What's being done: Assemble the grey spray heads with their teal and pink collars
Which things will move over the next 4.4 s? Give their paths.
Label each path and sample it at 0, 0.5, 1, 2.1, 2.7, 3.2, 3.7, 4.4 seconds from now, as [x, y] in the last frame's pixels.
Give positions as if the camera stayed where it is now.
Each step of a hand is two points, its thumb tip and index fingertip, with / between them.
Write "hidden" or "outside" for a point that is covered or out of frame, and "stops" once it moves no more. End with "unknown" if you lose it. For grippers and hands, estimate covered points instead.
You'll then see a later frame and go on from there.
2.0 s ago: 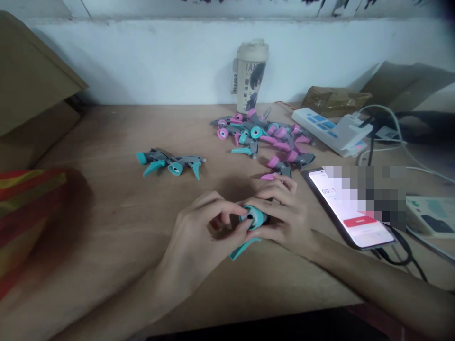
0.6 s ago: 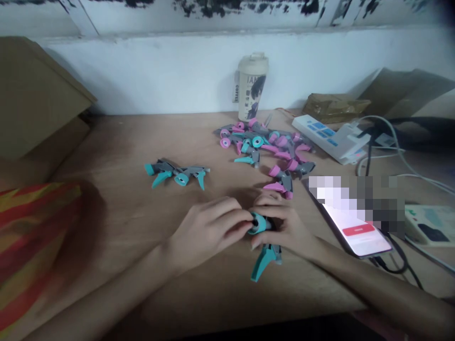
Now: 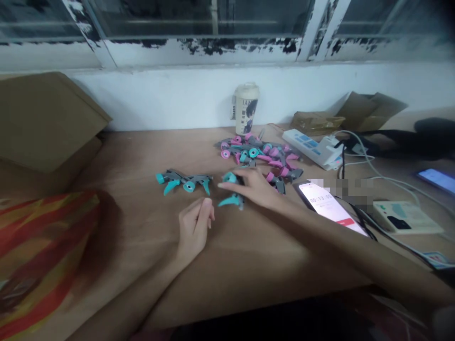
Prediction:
grey spray head with teal collar: [233, 190] [217, 179] stops
grey spray head with teal collar: [247, 162] [247, 162] [247, 162] [267, 207] [266, 227] [267, 231] [266, 231] [274, 240]
left hand: [207, 202]/[211, 224] [219, 210]/[221, 227] [236, 211]/[235, 216] [241, 212]/[243, 197] [257, 239]/[261, 228] [254, 245]/[262, 232] [254, 241]/[262, 232] [253, 242]/[259, 243]
right hand: [221, 187]/[225, 187] [222, 180]/[223, 164] [256, 170]/[263, 167] [283, 209]/[272, 206] [276, 223]/[267, 217] [278, 228]/[270, 223] [278, 232]/[271, 229] [266, 245]/[266, 238]

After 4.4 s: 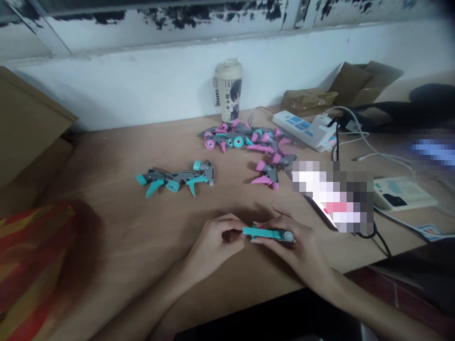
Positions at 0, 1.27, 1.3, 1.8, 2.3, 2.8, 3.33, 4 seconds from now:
grey spray head with teal collar: [267, 234] [281, 250] [281, 250] [282, 253] [278, 261] [296, 243] [290, 258] [291, 257]
white ring washer: hidden hidden hidden hidden hidden [244, 219] [266, 253] [266, 251]
left hand: [246, 238]/[252, 239] [257, 249]/[256, 247] [257, 250]/[257, 247] [256, 256]/[257, 252] [250, 247]/[257, 252] [238, 220]/[242, 226] [266, 249]/[255, 250] [261, 254]/[263, 250]
right hand: [258, 242]/[258, 234] [264, 251]/[265, 246] [265, 252]/[266, 247] [270, 264]/[271, 248] [269, 263]/[269, 259] [281, 251]/[293, 243] [273, 265]/[289, 261] [273, 265]/[291, 261]

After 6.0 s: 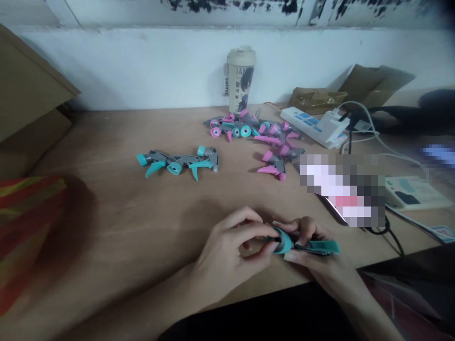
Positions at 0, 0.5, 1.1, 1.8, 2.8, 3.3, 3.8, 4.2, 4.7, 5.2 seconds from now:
grey spray head with teal collar: [302, 245] [300, 246] [310, 247] [241, 165] [214, 152] stops
grey spray head with teal collar: [247, 131] [247, 131] [247, 131] [247, 131] [247, 131] [242, 129] [244, 188] [240, 192] [234, 183] [252, 199]
left hand: [271, 244]/[279, 239] [269, 243]/[273, 241] [275, 251]/[280, 248] [217, 188]/[223, 206] [235, 202]/[238, 215] [235, 201]/[237, 214] [230, 197]/[223, 171] [237, 201]/[232, 200] [231, 199]/[226, 197] [226, 201]/[234, 200]
right hand: [286, 254]/[300, 249] [281, 255]/[297, 250] [293, 257]/[309, 247] [228, 163]/[231, 158] [242, 133]/[241, 126] [242, 125]/[237, 123] [240, 187]/[236, 190] [244, 209]/[235, 182] [229, 194]/[232, 176] [244, 209]/[237, 192]

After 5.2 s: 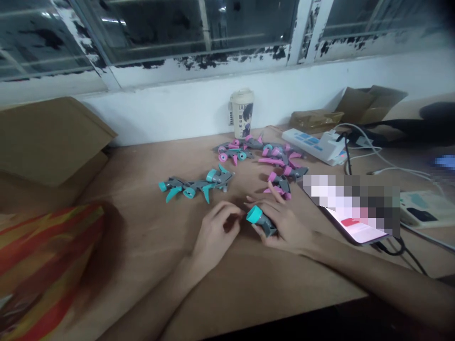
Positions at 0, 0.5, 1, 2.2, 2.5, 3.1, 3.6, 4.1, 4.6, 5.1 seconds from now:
grey spray head with teal collar: [261, 220] [256, 225] [252, 224] [264, 214] [262, 219] [264, 222] [265, 225] [265, 224] [244, 182] [206, 186]
white ring washer: hidden hidden hidden [243, 209] [253, 220] [252, 222] [254, 225] hidden hidden hidden
left hand: [237, 221]/[244, 220] [248, 228]/[250, 217] [244, 230]/[248, 217] [236, 208]/[238, 215] [251, 220]/[248, 229] [250, 228]/[250, 223] [249, 229]/[251, 223] [249, 226]/[249, 228] [225, 208]/[228, 203] [245, 221]/[243, 233]
right hand: [254, 229]/[246, 213] [259, 232]/[243, 218] [253, 229]/[244, 222] [252, 220]/[249, 207] [254, 228]/[249, 213] [251, 234]/[248, 219] [253, 233]/[248, 220] [252, 231]/[247, 216] [235, 190]/[233, 174] [191, 199]/[191, 171]

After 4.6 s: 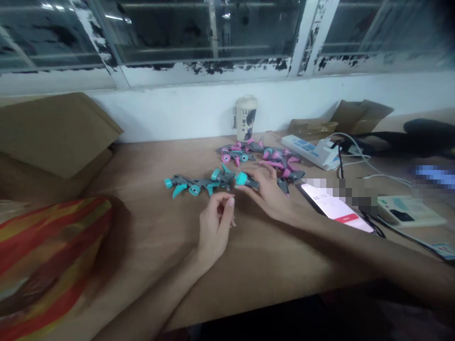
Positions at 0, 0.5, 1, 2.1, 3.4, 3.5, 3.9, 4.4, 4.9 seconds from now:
grey spray head with teal collar: [247, 181] [210, 184] [213, 199] stops
grey spray head with teal collar: [246, 156] [246, 156] [243, 158] [262, 213] [253, 210] [254, 211] [252, 213] stops
left hand: [232, 203]/[234, 199] [248, 217]/[245, 227] [241, 211]/[242, 206] [251, 216]/[252, 220] [252, 219]/[248, 214] [253, 220]/[249, 215] [255, 223]/[251, 218] [251, 226]/[249, 218] [247, 224]/[249, 219]
right hand: [240, 188]/[238, 173] [198, 195]/[198, 169] [241, 159]/[240, 152] [261, 228]/[260, 215] [256, 221]/[248, 209] [256, 222]/[248, 209] [258, 225]/[247, 215] [256, 228]/[243, 214] [254, 227]/[244, 218]

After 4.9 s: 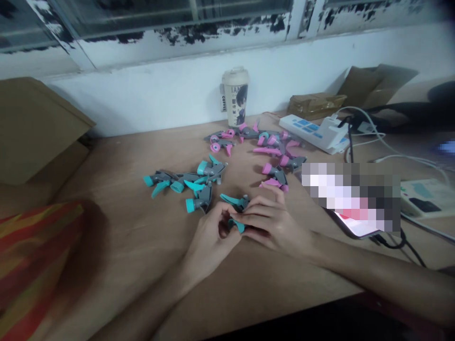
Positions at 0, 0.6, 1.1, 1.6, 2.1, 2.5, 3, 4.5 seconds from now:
grey spray head with teal collar: [238, 214] [248, 217] [248, 217] [251, 206] [245, 208] stops
left hand: [235, 227]/[238, 221] [232, 225]/[232, 225] [232, 222]/[234, 231] [228, 211]/[232, 215] [235, 213]/[236, 219] [238, 216]/[233, 217] [234, 222]/[237, 214] [236, 225]/[238, 224]
right hand: [243, 231]/[231, 221] [243, 230]/[238, 219] [245, 227]/[241, 221] [250, 216]/[248, 208] [249, 222]/[244, 207] [247, 227]/[242, 210] [248, 226]/[241, 210] [247, 227]/[242, 218]

